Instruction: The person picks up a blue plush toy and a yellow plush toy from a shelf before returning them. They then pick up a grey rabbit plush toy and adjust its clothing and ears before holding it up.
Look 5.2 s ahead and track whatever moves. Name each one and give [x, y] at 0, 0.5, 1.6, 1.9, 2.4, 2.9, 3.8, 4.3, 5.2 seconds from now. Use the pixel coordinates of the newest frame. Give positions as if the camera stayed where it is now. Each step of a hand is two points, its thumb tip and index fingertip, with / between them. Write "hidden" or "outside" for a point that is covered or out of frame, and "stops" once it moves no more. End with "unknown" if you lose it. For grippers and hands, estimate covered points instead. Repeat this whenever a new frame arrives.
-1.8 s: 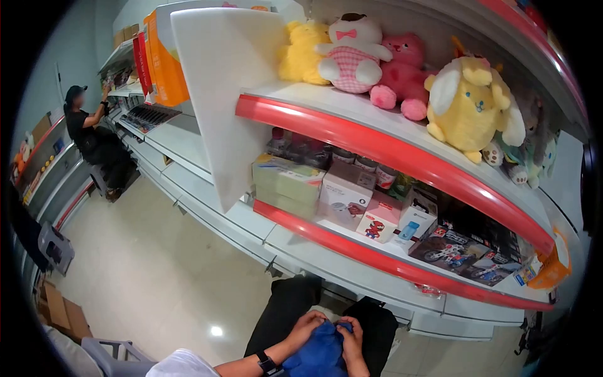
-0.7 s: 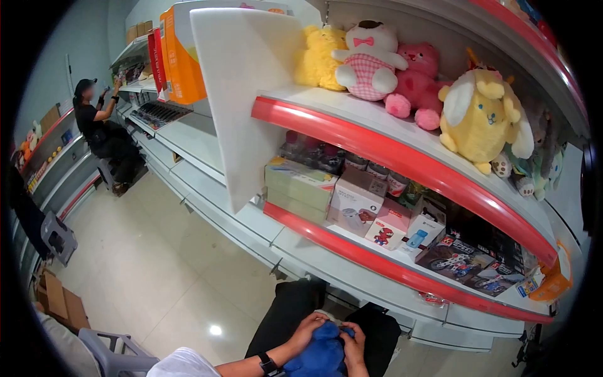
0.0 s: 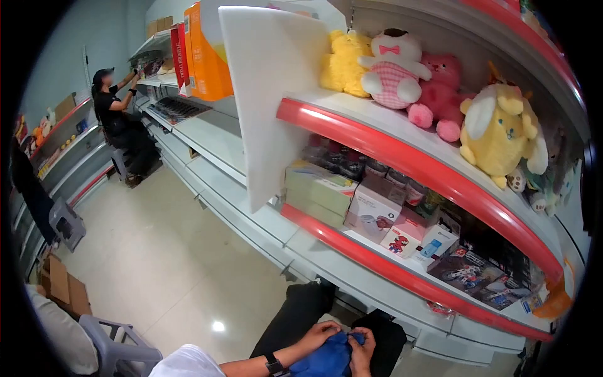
blue Stitch plush toy: [327, 358] [327, 357] [324, 341] [325, 345] [341, 332] [338, 329] [336, 312] [357, 285] [347, 264]
left hand: [337, 330]/[340, 328] [337, 329]/[340, 327] [323, 310]/[327, 301] [330, 314]/[332, 304] [317, 305]/[325, 305] [328, 327]/[333, 315] [325, 325]/[325, 305] [325, 321]/[323, 302] [336, 331]/[337, 310]
right hand: [349, 335]/[357, 327] [346, 337]/[352, 329] [343, 360]/[341, 343] [333, 361]/[336, 340] [339, 348]/[348, 331] [348, 339]/[350, 329] [338, 314]/[331, 314] [354, 284]/[374, 274] [355, 249]/[360, 246]

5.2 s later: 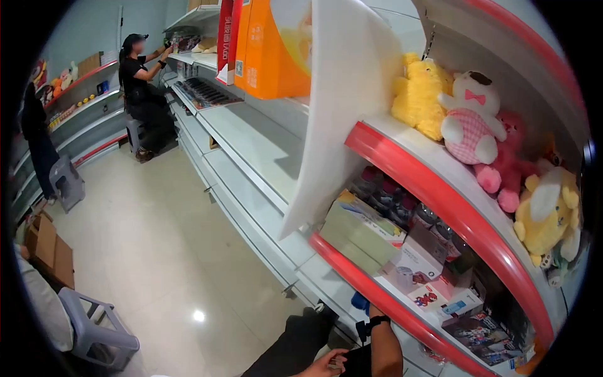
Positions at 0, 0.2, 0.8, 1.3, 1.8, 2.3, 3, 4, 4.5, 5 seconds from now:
yellow plush toy with long white ears: [547, 215] [547, 215] [547, 215] [547, 215] [547, 215] [547, 215] [540, 211] [373, 351] [343, 352] [333, 354]
left hand: [341, 371]/[346, 351] [341, 369]/[346, 352] [342, 372]/[348, 358] [343, 371]/[347, 361] [345, 374]/[351, 364] outside/[358, 371] outside [356, 372]/[360, 366] [348, 355]/[350, 350] [338, 354]/[341, 351]
right hand: [373, 289]/[377, 286] [373, 288]/[378, 285] [375, 290]/[380, 286] [377, 291]/[381, 286] [373, 310]/[377, 308] [420, 349]/[425, 342] [566, 216]/[582, 179] [401, 376]/[405, 356] [369, 371]/[370, 360] [359, 373]/[355, 365]

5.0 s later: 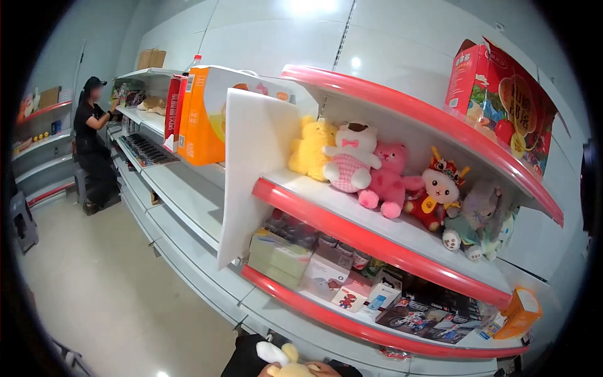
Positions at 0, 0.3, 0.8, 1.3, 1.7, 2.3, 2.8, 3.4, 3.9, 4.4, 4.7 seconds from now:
yellow plush toy with long white ears: [288, 366] [292, 368] [292, 372] outside [271, 372] [293, 357] [332, 330] [342, 322] hidden hidden hidden
left hand: [288, 358]/[291, 357] [290, 361]/[293, 361] [289, 363]/[292, 363] [272, 355]/[278, 358] [258, 349]/[259, 350] [264, 356]/[261, 347] [278, 366]/[276, 359] [282, 372]/[281, 367] outside/[293, 370] outside/[300, 374] outside/[312, 372]
right hand: [312, 369]/[306, 364] [313, 372]/[306, 367] outside/[312, 367] [297, 366]/[299, 359] [274, 376]/[275, 369] [292, 358]/[299, 347] [323, 330]/[339, 332] [360, 340]/[355, 332] [352, 333]/[356, 325] [349, 324]/[356, 324] [340, 339]/[337, 338]

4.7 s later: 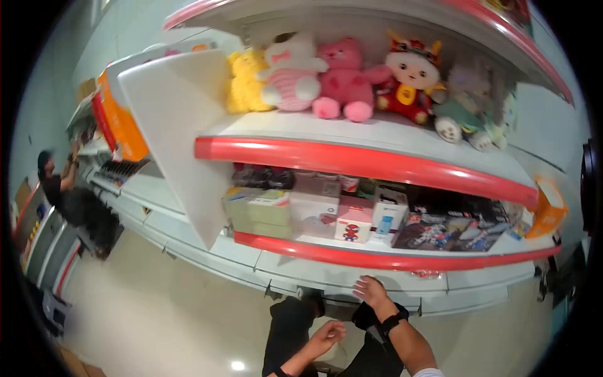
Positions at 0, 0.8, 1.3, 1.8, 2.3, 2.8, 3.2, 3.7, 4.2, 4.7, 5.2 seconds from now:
pale green plush toy: [504, 118] [504, 118] [507, 120] [515, 127] [555, 227] [355, 311] [370, 291] [390, 263] hidden hidden hidden
left hand: [341, 332]/[342, 323] [373, 329]/[373, 331] [367, 331]/[367, 335] [372, 323]/[373, 325] [371, 327]/[370, 327] [376, 337]/[378, 333] [368, 337]/[366, 335] [370, 334]/[367, 331] [371, 330]/[368, 328] [369, 332]/[369, 329] [374, 331]/[373, 329]
right hand: [363, 274]/[360, 274] [528, 188]/[543, 152] [500, 116]/[497, 82] [511, 115]/[513, 86] [561, 244]/[573, 230] [366, 310]/[373, 285] [374, 286]/[384, 267] [402, 253]/[402, 242] [403, 252]/[405, 244] [402, 269]/[403, 262] [474, 237]/[473, 221]

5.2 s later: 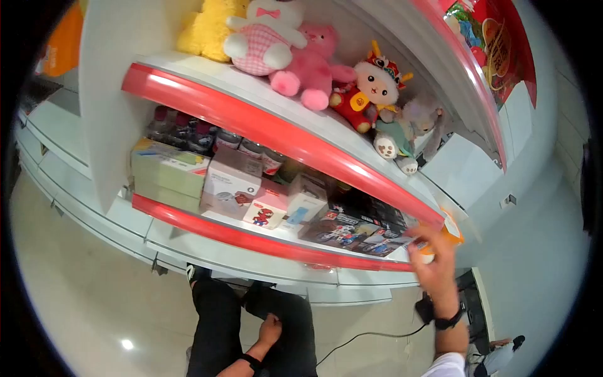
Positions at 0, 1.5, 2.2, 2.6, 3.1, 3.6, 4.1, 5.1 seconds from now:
red dragon plush doll: [370, 90] [406, 95] [164, 267] [177, 215] [184, 210] [183, 212] hidden hidden
left hand: [277, 319]/[274, 317] [273, 319]/[270, 317] [271, 318]/[264, 308] [260, 313]/[255, 307] [262, 314]/[261, 312] [266, 316]/[266, 315] [267, 315]/[265, 313] [274, 323]/[276, 319]
right hand: [411, 245]/[412, 233] [431, 107]/[429, 91] [162, 269]/[151, 244] [175, 219]/[178, 200] [187, 213]/[192, 197] [191, 215]/[198, 201] [198, 220]/[205, 208] [265, 289]/[262, 282]

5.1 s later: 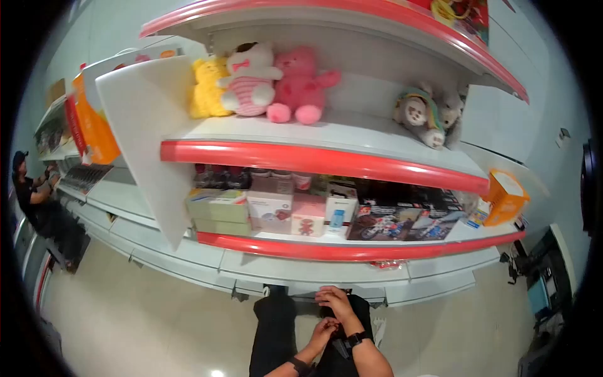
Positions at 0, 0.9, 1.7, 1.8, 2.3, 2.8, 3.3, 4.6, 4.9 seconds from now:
white plush toy in pink gingham overalls: [250, 80] [250, 80] [250, 80] [250, 80] [248, 83] [256, 68] [210, 106] [218, 262] [218, 262]
right hand: [323, 292]/[320, 287] [304, 311]/[305, 303] [276, 264]/[271, 246] [254, 190]/[251, 167] [247, 102]/[224, 76] [251, 84]/[234, 60] [202, 163]/[185, 94] [241, 297]/[232, 294] [168, 197]/[165, 179]

